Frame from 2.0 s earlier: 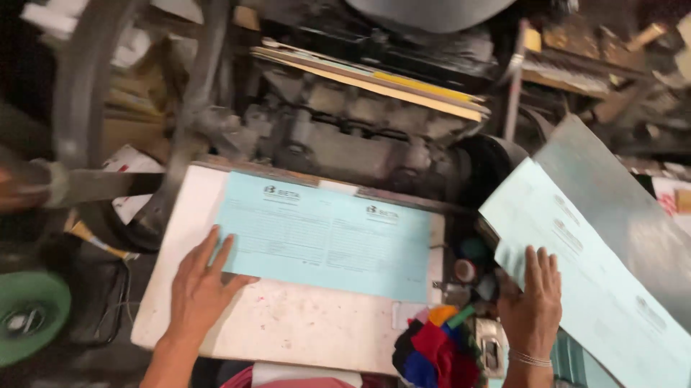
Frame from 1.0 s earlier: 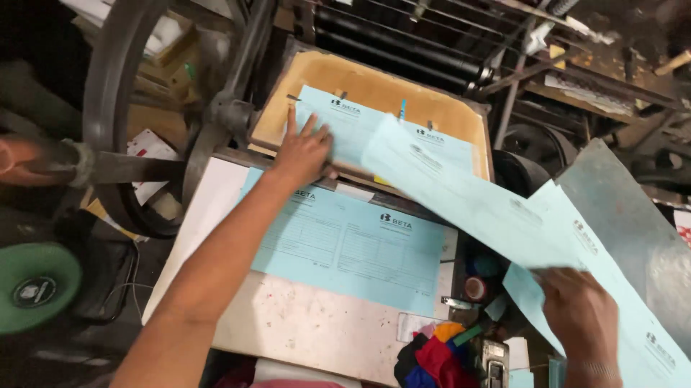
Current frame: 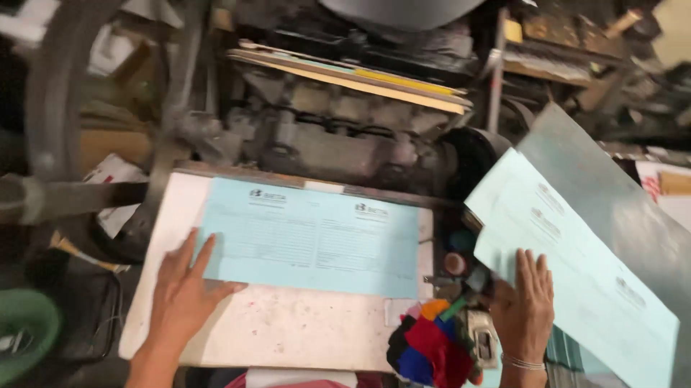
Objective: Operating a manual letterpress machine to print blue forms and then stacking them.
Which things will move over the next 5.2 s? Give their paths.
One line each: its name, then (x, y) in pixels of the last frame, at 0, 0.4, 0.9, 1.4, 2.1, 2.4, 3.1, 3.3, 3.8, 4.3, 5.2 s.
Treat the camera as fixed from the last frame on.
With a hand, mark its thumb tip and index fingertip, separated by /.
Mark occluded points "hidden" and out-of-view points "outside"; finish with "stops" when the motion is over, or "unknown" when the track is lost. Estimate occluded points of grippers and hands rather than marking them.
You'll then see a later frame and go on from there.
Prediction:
blue printed form: hidden hidden (345, 141) (305, 242) (316, 240) (316, 240) (316, 240) (316, 240) hidden hidden hidden
blue printed form: (578, 275) (582, 299) (462, 216) (350, 142) hidden hidden (314, 149) (299, 215) (285, 259) stops
blue printed form: hidden hidden hidden hidden (580, 280) (579, 301) (440, 165) (394, 152) hidden hidden (331, 202)
blue printed form: hidden hidden hidden hidden hidden hidden hidden hidden hidden (547, 294) (377, 155)
left hand: (239, 285)/(215, 238) (461, 305)/(483, 266) (315, 163)/(331, 140) (197, 274)/(218, 250) (263, 267)/(234, 213) (475, 317)/(494, 257) (273, 170)/(284, 150) (222, 233)/(242, 214) (239, 312)/(206, 253) (418, 285)/(442, 255) (247, 216)/(262, 199)
right hand: (503, 276)/(522, 251) (525, 297)/(526, 276) (548, 294)/(537, 285) (425, 167)/(424, 164) (523, 282)/(538, 266) (505, 297)/(533, 277) (494, 223)/(482, 218) (447, 182)/(443, 178) (440, 210)/(447, 190) (498, 299)/(498, 278) (440, 184)/(437, 179)

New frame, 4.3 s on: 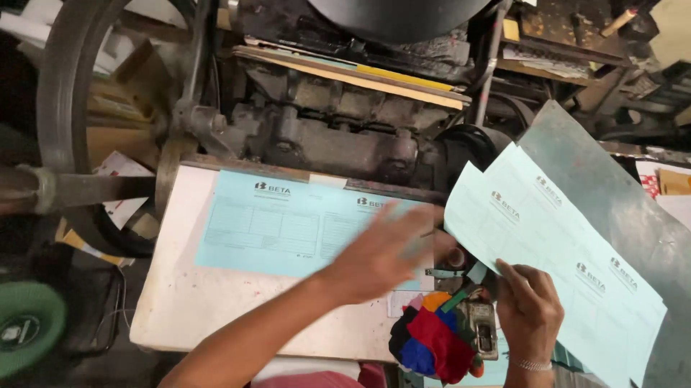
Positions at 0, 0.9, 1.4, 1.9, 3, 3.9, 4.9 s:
blue printed form: hidden (333, 193) (321, 231) (321, 231) hidden hidden hidden
blue printed form: (551, 275) (382, 144) hidden hidden (305, 234) (318, 253) (318, 253)
blue printed form: hidden hidden hidden (569, 256) (349, 134) hidden (320, 210)
blue printed form: hidden hidden hidden hidden (546, 232) (548, 259) (364, 139)
left hand: (426, 269)/(450, 237) (251, 207)/(266, 190) (247, 284)/(220, 229) (301, 254)/(276, 205) (203, 259)/(221, 239) (355, 247)/(345, 203) (219, 227)/(238, 209)
right hand: (503, 282)/(502, 261) (442, 172)/(439, 167) (425, 182)/(425, 158) (529, 257)/(537, 239) (419, 161)/(415, 156) (498, 260)/(492, 246) (430, 168)/(428, 162)

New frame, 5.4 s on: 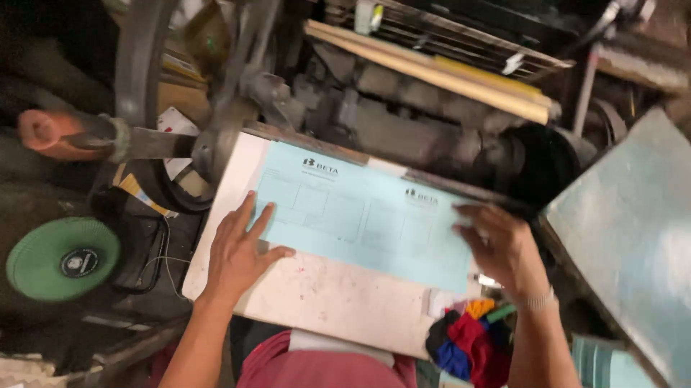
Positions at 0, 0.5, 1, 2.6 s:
blue printed form: (434, 120) (441, 122) (449, 124) (338, 206)
left hand: (290, 255)/(268, 207) (303, 249)/(280, 190) (418, 150)/(424, 97) (175, 151)/(172, 140)
right hand: (459, 227)/(460, 213) (423, 333)/(419, 335) (424, 330)/(419, 333) (366, 285)/(374, 259)

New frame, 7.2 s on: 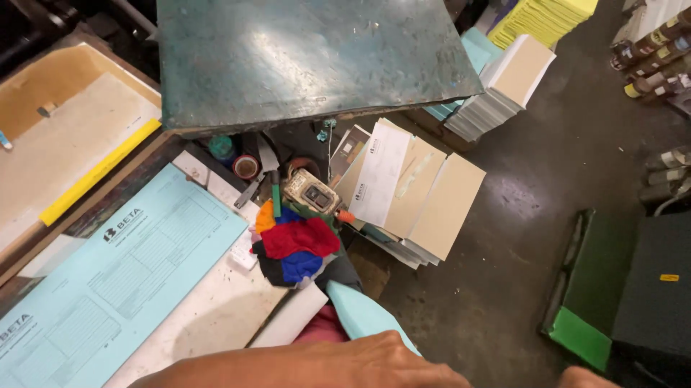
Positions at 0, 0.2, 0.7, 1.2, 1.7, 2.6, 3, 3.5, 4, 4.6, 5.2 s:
thick stack of blue forms: (367, 318) (364, 328) (259, 137) (305, 96) outside (307, 122) (303, 127) (327, 73) (334, 81) (338, 86) (324, 118)
left hand: outside/(465, 384) outside (200, 224)/(168, 185) (93, 14)/(92, 0) outside (194, 125)/(196, 98) (201, 102)/(184, 96) (171, 77)/(169, 53) (187, 78)/(165, 40) (195, 99)/(155, 45) (198, 86)/(203, 70)

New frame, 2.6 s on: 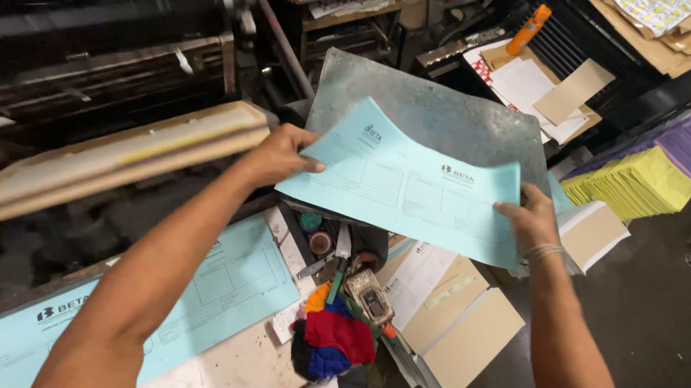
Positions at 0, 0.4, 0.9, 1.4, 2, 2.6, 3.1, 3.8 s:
thick stack of blue forms: (405, 194) (395, 196) (447, 165) (447, 171) (446, 175) (417, 194) (415, 204) (391, 209)
left hand: (320, 168)/(327, 149) (326, 152)/(314, 144) (339, 135)/(339, 118) (344, 137)/(336, 108) (334, 151)/(324, 108) (331, 141)/(338, 130) (368, 124)/(376, 110) (364, 121)/(350, 99)
right hand: (501, 209)/(505, 184) (482, 203)/(495, 199) (557, 215)/(562, 206) (538, 212)/(555, 206) (529, 215)/(544, 196) (503, 213)/(503, 195) (503, 217)/(509, 203) (500, 211)/(503, 198)

